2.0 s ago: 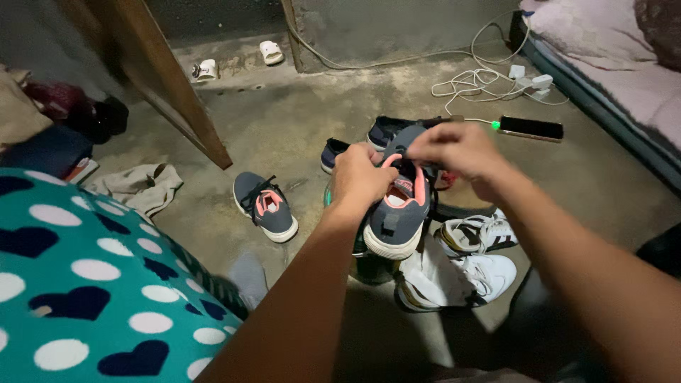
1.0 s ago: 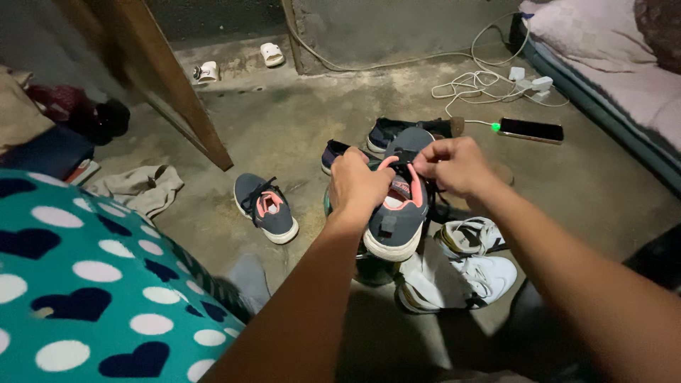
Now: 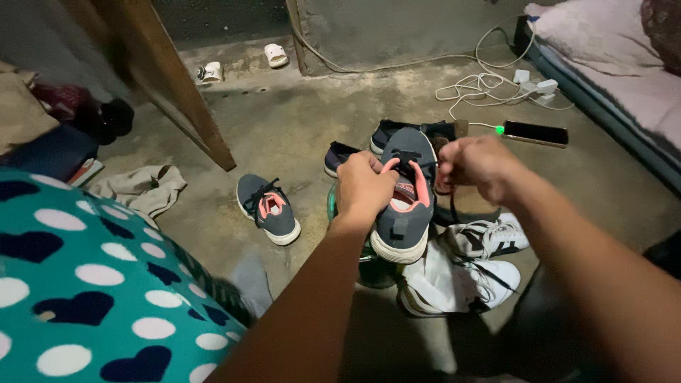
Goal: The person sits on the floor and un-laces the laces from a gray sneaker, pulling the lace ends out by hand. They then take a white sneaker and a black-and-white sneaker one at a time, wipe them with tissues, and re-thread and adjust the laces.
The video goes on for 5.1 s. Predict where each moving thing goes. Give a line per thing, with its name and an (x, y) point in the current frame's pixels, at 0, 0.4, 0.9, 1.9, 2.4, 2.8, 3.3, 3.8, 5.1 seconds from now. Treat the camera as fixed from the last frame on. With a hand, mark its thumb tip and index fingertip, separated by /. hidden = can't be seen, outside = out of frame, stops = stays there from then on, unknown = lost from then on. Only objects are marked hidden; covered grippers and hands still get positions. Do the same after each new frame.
black shoelace: (411, 161) (419, 153) (405, 151) (399, 161) (406, 156) (416, 158) (408, 159) (412, 159) (410, 143)
left hand: (393, 175)/(379, 178) (421, 142)/(424, 148) (395, 126)/(391, 135) (311, 173)/(306, 173) (385, 157)/(378, 133) (404, 153)/(396, 166) (378, 160)/(365, 166) (414, 142)/(408, 153) (348, 136)/(338, 150)
right hand: (444, 152)/(440, 158) (436, 136)/(420, 128) (451, 129)/(436, 101) (420, 184)/(430, 180) (425, 171)/(429, 177) (436, 168)/(439, 176) (448, 175)/(446, 181) (426, 161)/(411, 152) (477, 121)/(466, 126)

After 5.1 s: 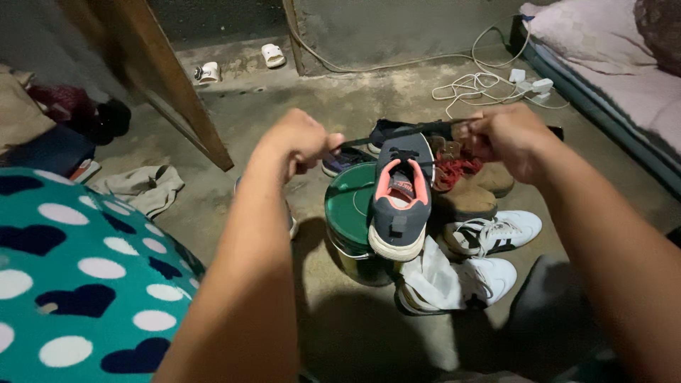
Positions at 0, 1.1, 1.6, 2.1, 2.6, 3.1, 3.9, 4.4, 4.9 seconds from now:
black shoelace: (404, 144) (409, 156) (399, 161) (394, 162) (393, 161) (394, 167) (396, 158) stops
left hand: (342, 136)/(333, 150) (395, 161)/(382, 162) (394, 160)/(385, 167) (383, 167)/(391, 165) (382, 165)/(390, 162) (367, 158)/(372, 164) (370, 171)/(366, 174) (306, 192)/(289, 195) (362, 168)/(362, 170)
right hand: (470, 122)/(460, 126) (423, 139)/(419, 143) (405, 161)/(408, 164) (406, 163)/(406, 169) (402, 163)/(405, 165) (395, 177)/(399, 165) (435, 191)/(429, 169) (437, 190)/(428, 175) (425, 180)/(424, 180)

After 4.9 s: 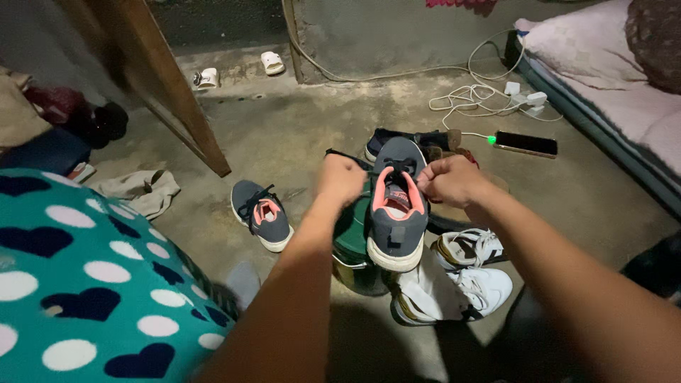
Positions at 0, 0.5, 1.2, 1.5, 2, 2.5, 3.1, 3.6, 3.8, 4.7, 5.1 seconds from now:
gray sneaker with pink lining: (398, 204) (399, 203) (399, 204) (401, 205) (402, 208) (404, 208) (406, 193) (398, 152) (396, 162) (394, 195) (395, 194)
black shoelace: (398, 167) (398, 166) (395, 167) (398, 167) (412, 166) (412, 166) (412, 166) (412, 166) (396, 134) (391, 159) (392, 156)
left hand: (360, 175)/(360, 177) (353, 174)/(359, 174) (346, 173)/(347, 172) (379, 173)/(367, 183) (392, 191)/(388, 180) (410, 185)/(410, 178) (397, 179)/(399, 172) (393, 164)/(396, 154) (386, 169)/(380, 149) (350, 165)/(351, 169) (368, 152)/(359, 172)
right hand: (422, 187)/(421, 187) (421, 177)/(418, 184) (433, 181)/(426, 181) (410, 193)/(410, 165) (401, 183)/(418, 158) (404, 197)/(427, 167) (407, 192)/(424, 161) (402, 181)/(418, 167) (409, 183)/(421, 171) (445, 166)/(440, 166) (417, 161)/(418, 186)

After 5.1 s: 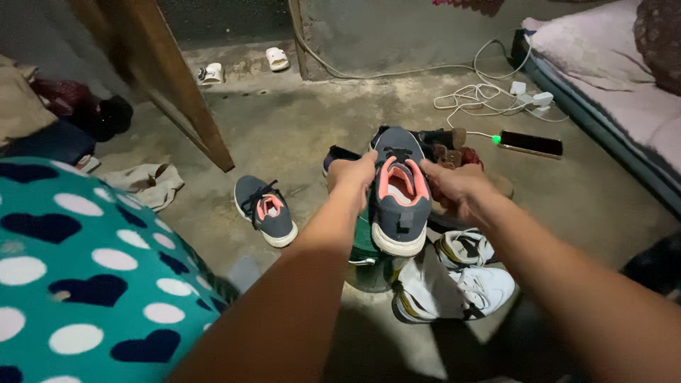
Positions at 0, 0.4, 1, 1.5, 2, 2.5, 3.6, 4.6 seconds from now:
black shoelace: (398, 154) (402, 153) (420, 146) (419, 143) (422, 145) (425, 145) (427, 145) (419, 145)
left hand: (374, 151)/(364, 170) (388, 144)/(391, 148) (407, 148)/(408, 152) (402, 155)/(411, 142) (414, 168)/(418, 150) (412, 166)/(421, 147) (410, 169)/(422, 131) (404, 171)/(423, 129)
right hand: (422, 160)/(423, 185) (423, 141)/(414, 145) (426, 140)/(416, 138) (431, 136)/(424, 140) (427, 142)/(418, 137) (438, 131)/(427, 128) (433, 136)/(427, 135) (424, 145)/(422, 155)

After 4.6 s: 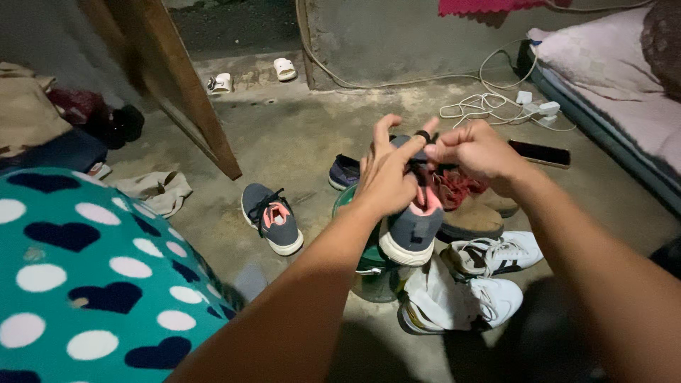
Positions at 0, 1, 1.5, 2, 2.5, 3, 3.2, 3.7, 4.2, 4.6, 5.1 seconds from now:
black shoelace: (424, 154) (410, 159) (410, 162) (413, 164) (410, 166) (410, 170) (411, 168) (414, 164) (418, 160) (419, 166) (423, 168)
left hand: (408, 178)/(428, 136) (364, 124)/(357, 135) (379, 162)/(380, 155) (389, 158)/(386, 163) (374, 166)/(374, 176) (365, 170)/(368, 175) (372, 163)/(375, 169) (392, 140)/(397, 142) (409, 148)/(412, 143) (422, 157)/(426, 150) (421, 156)/(417, 155)
right hand: (428, 152)/(427, 162) (475, 131)/(475, 146) (450, 177)/(444, 167) (438, 161)/(438, 170) (450, 169)/(450, 178) (453, 178)/(450, 186) (449, 176)/(456, 190) (440, 147)/(431, 149) (431, 160)/(426, 155) (425, 164)/(418, 163) (424, 158)/(423, 158)

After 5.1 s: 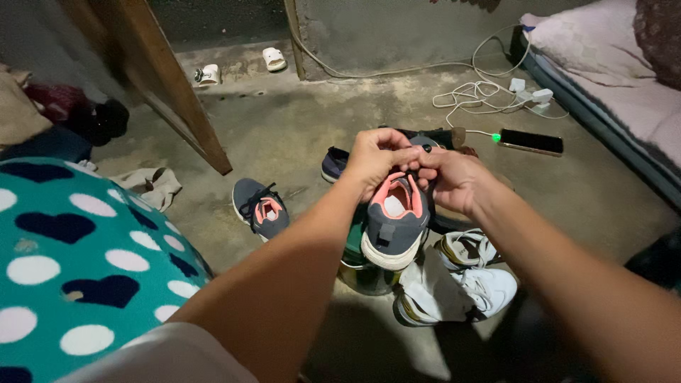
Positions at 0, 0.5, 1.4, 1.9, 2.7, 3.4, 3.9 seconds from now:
black shoelace: (416, 161) (402, 162) (419, 161) (418, 166) (420, 168) (422, 171) (414, 165)
left hand: (414, 149)/(410, 147) (404, 144)/(398, 148) (406, 151)/(404, 153) (381, 158)/(385, 162) (390, 161)/(396, 143) (385, 156)/(385, 161) (398, 200)/(389, 201)
right hand: (417, 150)/(416, 150) (410, 159)/(410, 158) (438, 149)/(435, 140) (465, 171)/(463, 159) (446, 180)/(444, 176) (450, 184)/(450, 194) (412, 195)/(424, 176)

